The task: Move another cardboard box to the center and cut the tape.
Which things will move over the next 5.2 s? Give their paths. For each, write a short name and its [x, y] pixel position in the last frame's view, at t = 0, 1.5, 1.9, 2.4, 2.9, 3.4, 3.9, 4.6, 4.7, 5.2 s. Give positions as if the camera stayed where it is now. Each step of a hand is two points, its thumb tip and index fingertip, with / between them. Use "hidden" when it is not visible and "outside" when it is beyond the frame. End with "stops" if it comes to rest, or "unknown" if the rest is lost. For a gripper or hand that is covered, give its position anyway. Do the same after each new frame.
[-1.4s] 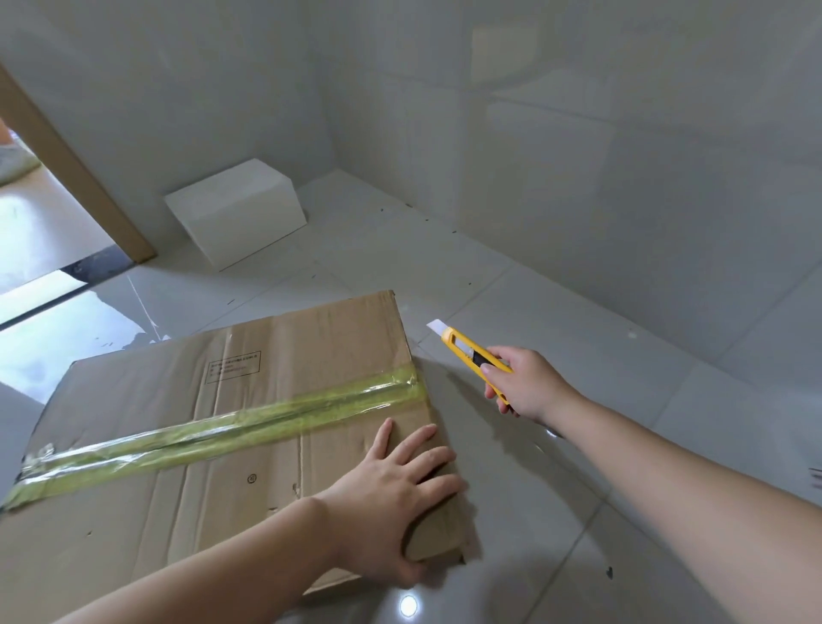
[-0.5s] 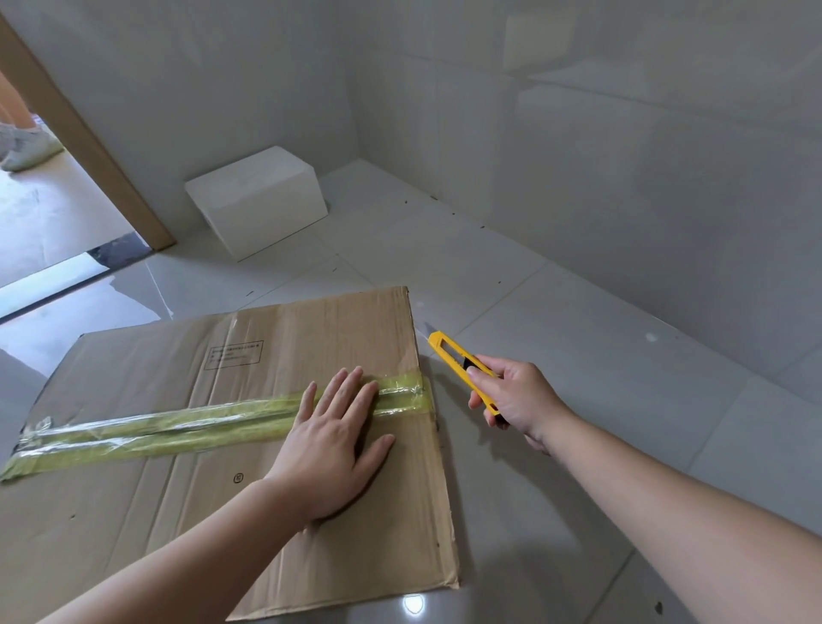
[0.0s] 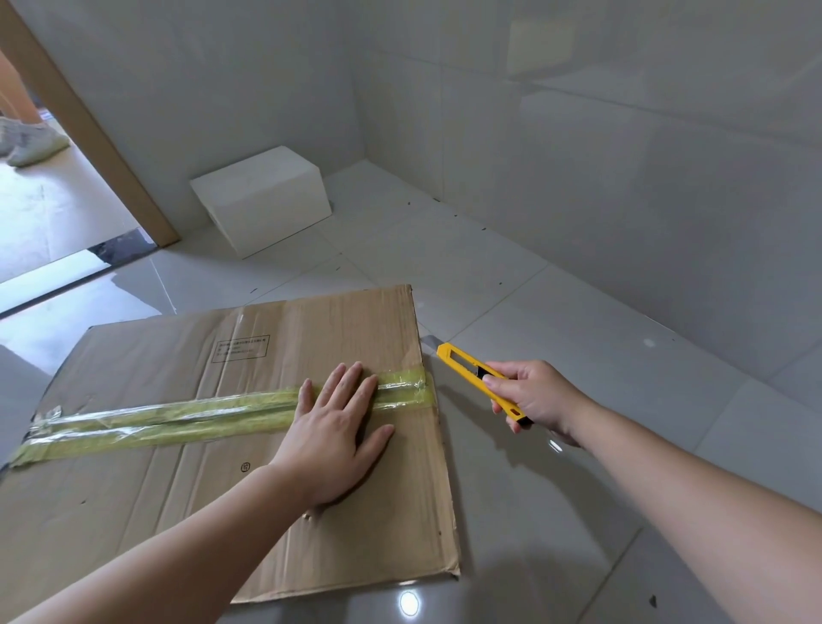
yellow utility knife: [478, 377] [488, 410] [485, 428] [514, 448] [519, 448] [510, 477] [564, 467] [354, 437] [311, 482] [312, 446]
left hand: [389, 422]/[374, 367] [398, 397]/[389, 354] [399, 396]/[390, 353] [402, 391]/[393, 350] [421, 401]/[436, 400] [420, 401]/[432, 399] [405, 383]/[443, 357] [201, 398]/[207, 372] [165, 419]/[170, 393] [129, 422]/[131, 396]
right hand: [482, 375]/[471, 364] [498, 415]/[482, 391] [494, 429]/[478, 406] [519, 446]/[500, 432] [528, 448]/[506, 430] [516, 478]/[494, 469] [576, 474]/[552, 461] [356, 467]/[355, 419] [304, 536]/[312, 452] [313, 533]/[319, 418]

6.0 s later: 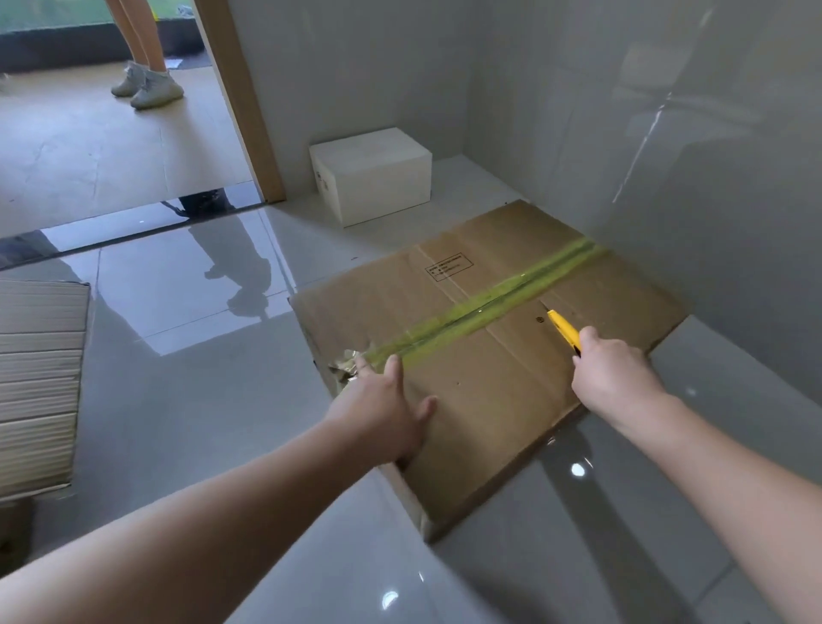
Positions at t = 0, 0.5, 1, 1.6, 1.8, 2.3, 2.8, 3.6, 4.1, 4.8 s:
brown cardboard box with yellow tape: [482, 319] [491, 323] [501, 325] [608, 357] [643, 351] [682, 355] [663, 364] stops
yellow utility knife: [570, 336] [607, 371] [592, 360] [721, 368] [812, 383] outside outside outside outside outside
left hand: [429, 394]/[389, 353] [379, 310]/[351, 287] [395, 315]/[361, 297] [522, 517]/[506, 399] [620, 542]/[570, 407] [675, 554]/[661, 508] [623, 561]/[639, 561] [622, 520]/[595, 523] [623, 524]/[601, 528] [589, 527]/[596, 531]
right hand: [588, 354]/[592, 352] [598, 385]/[619, 399] [583, 373]/[598, 390] [719, 382]/[733, 397] [797, 395]/[806, 420] outside outside outside/[767, 618] [771, 618]/[760, 615] outside

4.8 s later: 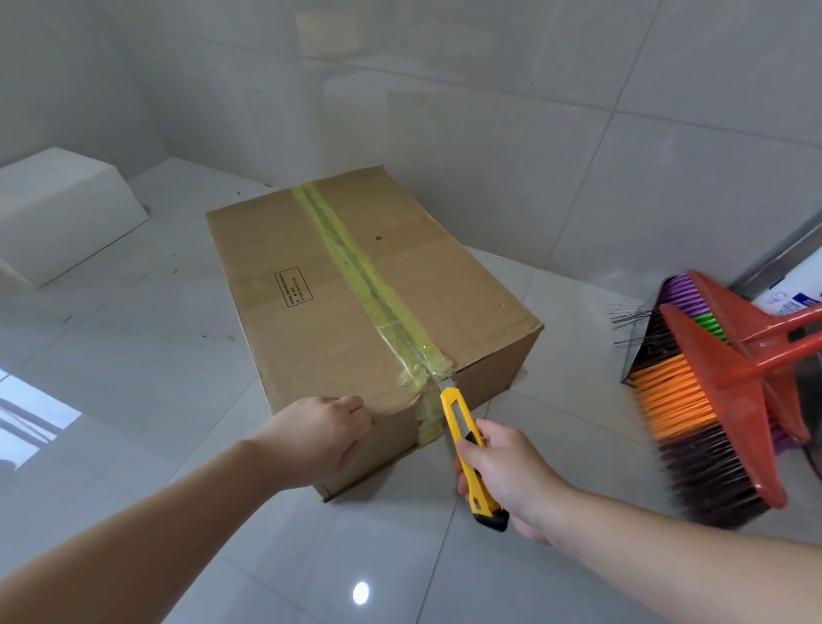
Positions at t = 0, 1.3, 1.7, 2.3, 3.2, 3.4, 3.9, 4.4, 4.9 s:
yellow utility knife: [467, 446] [430, 457] [417, 454] [444, 440] [473, 432] [468, 434] [465, 426] [469, 421] [471, 416]
left hand: [344, 444]/[342, 444] [329, 439]/[308, 443] [330, 437]/[317, 443] [331, 439]/[316, 446] [383, 412]/[366, 410] [387, 407]/[388, 400] [370, 411]/[387, 403] [374, 409]/[385, 407] [371, 413]/[373, 415]
right hand: [461, 441]/[454, 451] [438, 473]/[420, 421] [419, 469]/[407, 414] [443, 452]/[441, 402] [481, 446]/[464, 400] [475, 450]/[458, 403] [473, 441]/[459, 395] [484, 444]/[467, 397] [487, 431]/[470, 387]

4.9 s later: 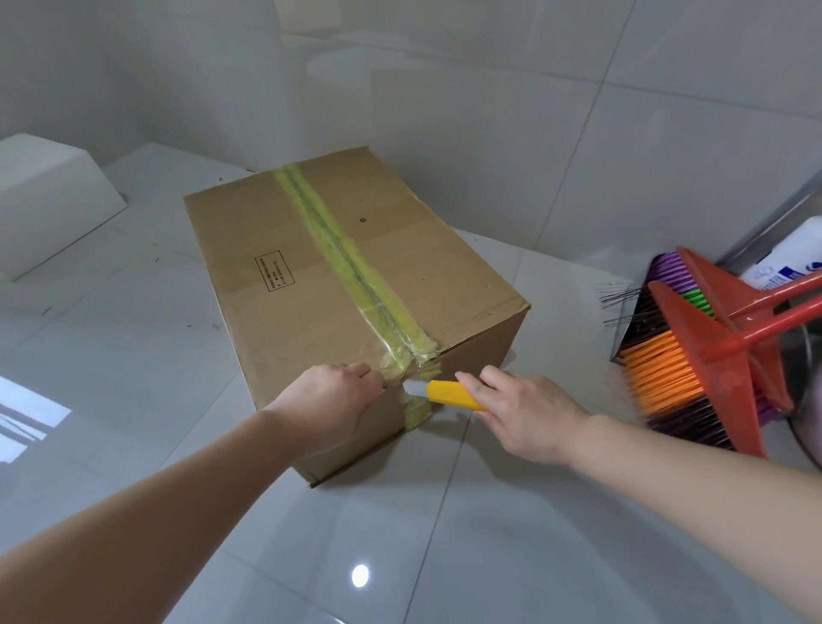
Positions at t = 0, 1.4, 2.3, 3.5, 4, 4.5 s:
yellow utility knife: [461, 396] [429, 320] [343, 137] [283, 177] [253, 195] [247, 198]
left hand: [360, 396]/[362, 398] [375, 367]/[363, 378] [278, 195]/[277, 210] [250, 177]/[250, 194] [220, 189]/[219, 206] [220, 192]/[222, 209]
right hand: [477, 411]/[460, 367] [431, 330]/[458, 344] [346, 146]/[344, 138] [288, 182]/[281, 161] [259, 198]/[250, 177] [253, 200]/[242, 179]

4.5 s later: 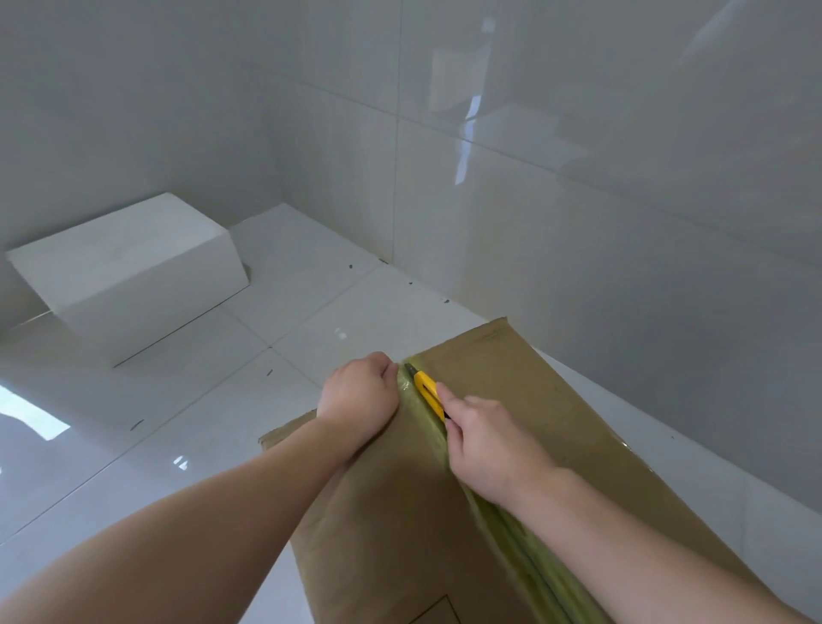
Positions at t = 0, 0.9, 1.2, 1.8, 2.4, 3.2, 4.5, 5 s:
yellow utility knife: [435, 400] [450, 421] [461, 438] [473, 461] [490, 487] [523, 535] outside outside
left hand: [387, 359]/[384, 381] [386, 356]/[384, 380] [396, 356]/[384, 381] [406, 366]/[397, 367] [439, 385]/[444, 364] [485, 431]/[500, 406] [480, 537]/[513, 540] [505, 572]/[540, 579]
right hand: [446, 410]/[431, 366] [473, 445]/[448, 392] [487, 464]/[459, 406] [493, 486]/[470, 424] [514, 518]/[486, 450] [552, 571]/[518, 494] outside/[577, 568] outside/[613, 623]

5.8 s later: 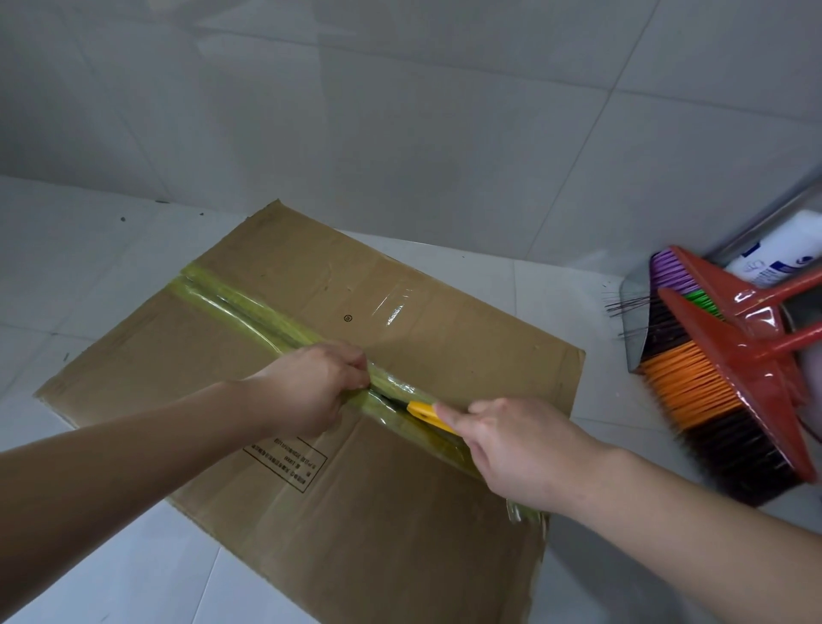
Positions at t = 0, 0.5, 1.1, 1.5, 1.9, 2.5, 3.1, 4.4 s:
yellow utility knife: [439, 419] [459, 432] [485, 447] [498, 451] [518, 466] [552, 485] [600, 510] [559, 419]
left hand: [341, 389]/[371, 383] [353, 399]/[388, 397] [374, 415]/[416, 413] [382, 419]/[423, 418] [391, 428]/[431, 425] [421, 443]/[457, 440] [422, 439]/[456, 444] [530, 421]/[520, 441]
right hand: [471, 426]/[422, 385] [491, 443]/[443, 400] [520, 461]/[470, 414] [535, 471]/[485, 419] [558, 486]/[505, 437] [592, 509]/[535, 454] [637, 532]/[580, 475] [550, 436]/[578, 423]

